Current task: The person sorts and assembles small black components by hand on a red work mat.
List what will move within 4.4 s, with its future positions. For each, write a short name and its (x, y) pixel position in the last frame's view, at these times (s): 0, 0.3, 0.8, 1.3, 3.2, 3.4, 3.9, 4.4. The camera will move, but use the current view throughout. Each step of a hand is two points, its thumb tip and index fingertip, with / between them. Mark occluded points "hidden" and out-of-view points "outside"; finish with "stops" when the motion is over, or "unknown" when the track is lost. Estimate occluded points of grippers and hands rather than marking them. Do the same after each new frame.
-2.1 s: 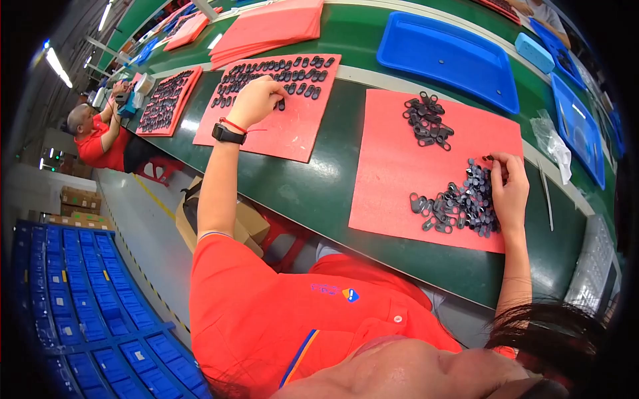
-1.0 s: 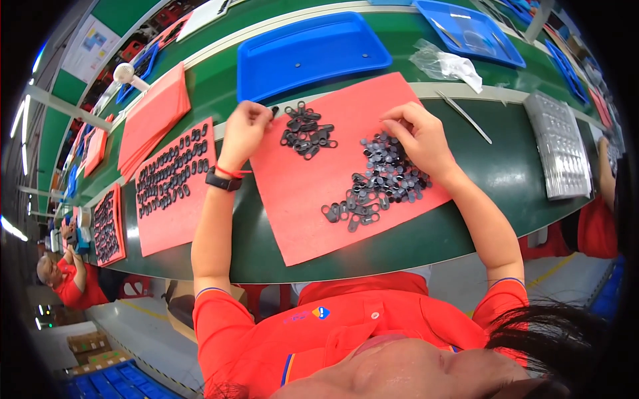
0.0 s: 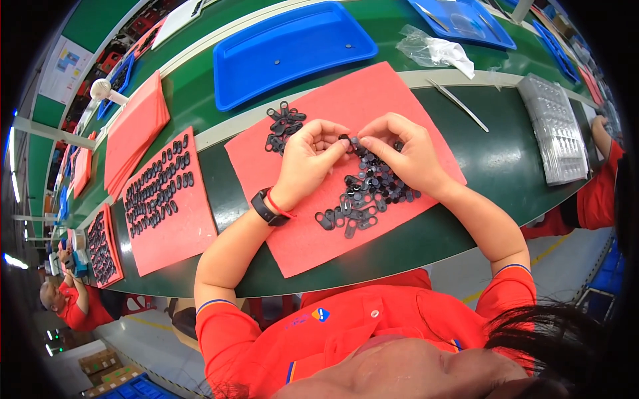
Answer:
black oval plastic part: (344, 141) (346, 142) (352, 143) (352, 145) (353, 148) stops

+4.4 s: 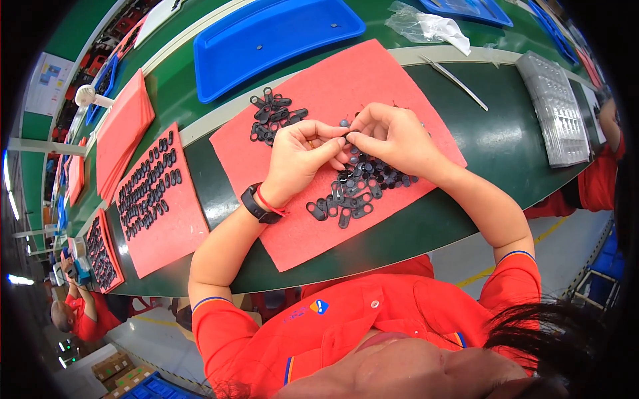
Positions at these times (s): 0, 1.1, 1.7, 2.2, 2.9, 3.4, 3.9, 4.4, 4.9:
metal tweezers: (455, 83) (455, 83) (455, 83) (455, 83) (455, 83) (455, 83) (455, 83) (455, 83) (442, 78)
black oval plastic part: (346, 135) (347, 138) (343, 133) (346, 138) (342, 146) (336, 149) stops
left hand: (341, 138)/(345, 131) (343, 137)/(346, 134) (340, 133)/(342, 128) (343, 137)/(346, 134) (333, 148)/(334, 138) (343, 138)/(339, 136) (341, 131)/(337, 135) (335, 129)/(335, 121) (320, 112)/(324, 113)
right hand: (354, 136)/(358, 130) (354, 134)/(362, 134) (359, 132)/(358, 128) (360, 139)/(361, 135) (361, 128)/(365, 118) (354, 138)/(350, 117) (354, 137)/(353, 128) (353, 126)/(348, 123) (442, 76)/(451, 71)

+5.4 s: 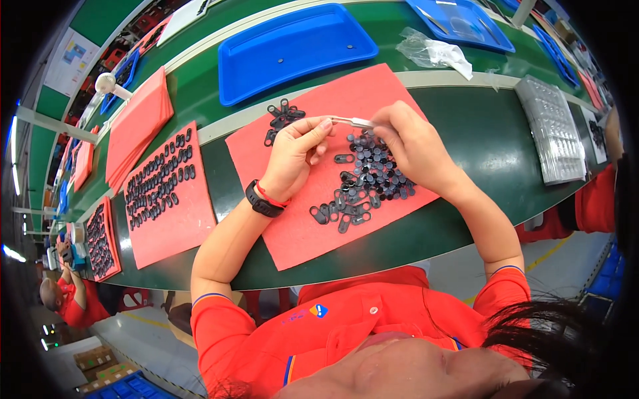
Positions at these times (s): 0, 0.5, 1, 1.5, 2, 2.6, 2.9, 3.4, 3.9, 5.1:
metal tweezers: (365, 124) (367, 120) (368, 122) (366, 130) (363, 140) (367, 137) (371, 130) (434, 94) (442, 112) (442, 112)
black oval plastic part: (343, 159) (343, 159) (343, 159) (343, 159) (343, 159) (343, 159) (343, 159) (343, 159) hidden (354, 148)
right hand: (383, 127)/(382, 121) (384, 124)/(383, 119) (386, 121)/(385, 115) (379, 133)/(381, 126) (373, 144)/(371, 143) (377, 135)/(374, 132) (383, 129)/(373, 133) (431, 92)/(440, 94) (360, 151)/(358, 143) (367, 146)/(362, 137)

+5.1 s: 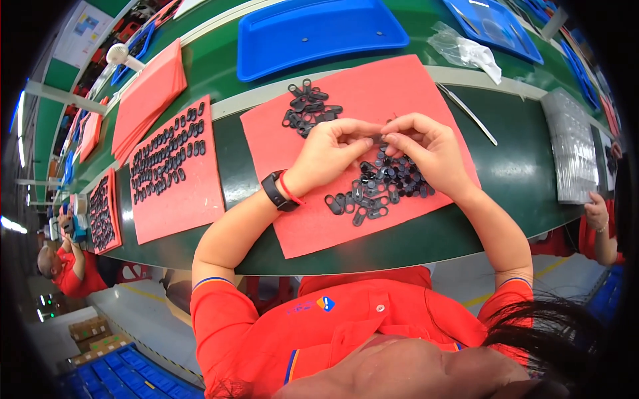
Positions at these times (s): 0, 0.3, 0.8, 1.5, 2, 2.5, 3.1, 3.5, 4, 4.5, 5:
left hand: (371, 142)/(379, 131) (372, 138)/(373, 130) (367, 136)/(373, 130) (367, 136)/(373, 131) (368, 139)/(372, 133) (368, 138)/(372, 132) (367, 138)/(371, 132) (369, 140)/(374, 136) (370, 144)/(371, 141) (372, 141)/(373, 135) (379, 140)/(379, 137)
right hand: (392, 138)/(387, 128) (390, 137)/(387, 129) (386, 139)/(392, 135) (387, 136)/(393, 136) (386, 138)/(393, 139) (386, 137)/(392, 138) (386, 140)/(388, 131) (383, 142)/(388, 139) (381, 144)/(385, 144) (382, 140)/(386, 140) (390, 142)/(394, 141)

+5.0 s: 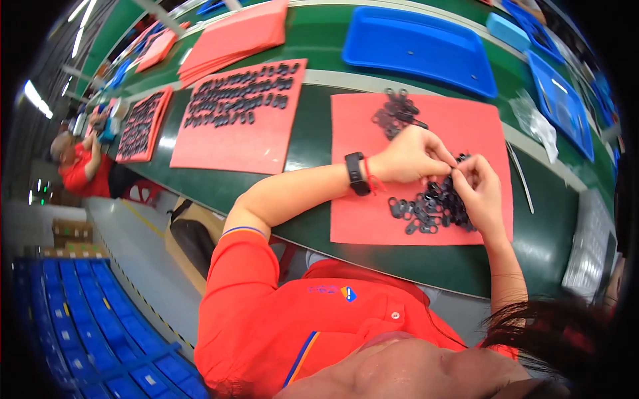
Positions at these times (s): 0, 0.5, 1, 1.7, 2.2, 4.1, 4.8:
black oval plastic part: (452, 169) (322, 112) (253, 115) hidden hidden hidden hidden
black oval plastic part: hidden hidden hidden hidden (413, 135) (432, 154) (434, 159)
left hand: (449, 166)/(449, 164) (319, 106)/(325, 97) (255, 108)/(256, 105) (374, 127)/(373, 120) (411, 136)/(412, 126) (436, 158)/(442, 146) (438, 156)/(439, 149)
right hand: (456, 172)/(458, 172) (447, 172)/(450, 162) (447, 172)/(451, 159) (450, 171)/(450, 166) (436, 193)/(434, 181) (462, 171)/(463, 164) (448, 173)/(446, 169)

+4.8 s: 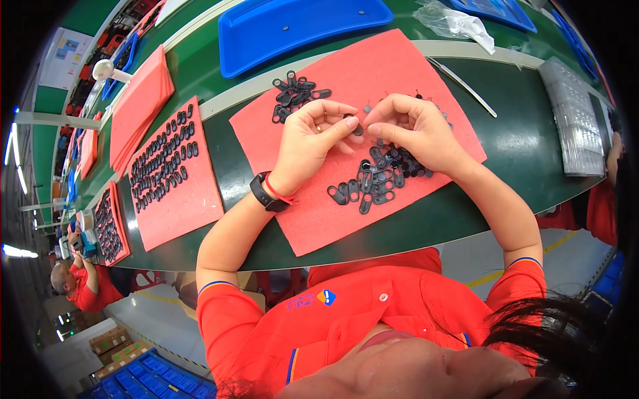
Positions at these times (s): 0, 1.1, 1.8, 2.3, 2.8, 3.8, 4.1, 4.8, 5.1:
metal tweezers: (464, 86) (467, 86) (491, 83) stops
black oval plastic part: (353, 125) (346, 128) (345, 118) (350, 118) (346, 110) (369, 115) (364, 118) (364, 114) (364, 120)
left hand: (355, 119)/(355, 110) (346, 122)/(349, 116) (343, 112)/(346, 104) (344, 111)/(345, 101) (349, 117)/(351, 99) outside/(216, 392) outside (356, 117)/(360, 106) (358, 121)/(363, 112)
right hand: (374, 131)/(372, 127) (454, 60)/(452, 61) (435, 57)/(432, 54) (372, 118)/(371, 112) (381, 119)/(381, 113) (383, 116)/(385, 112) (379, 120)/(381, 115) stops

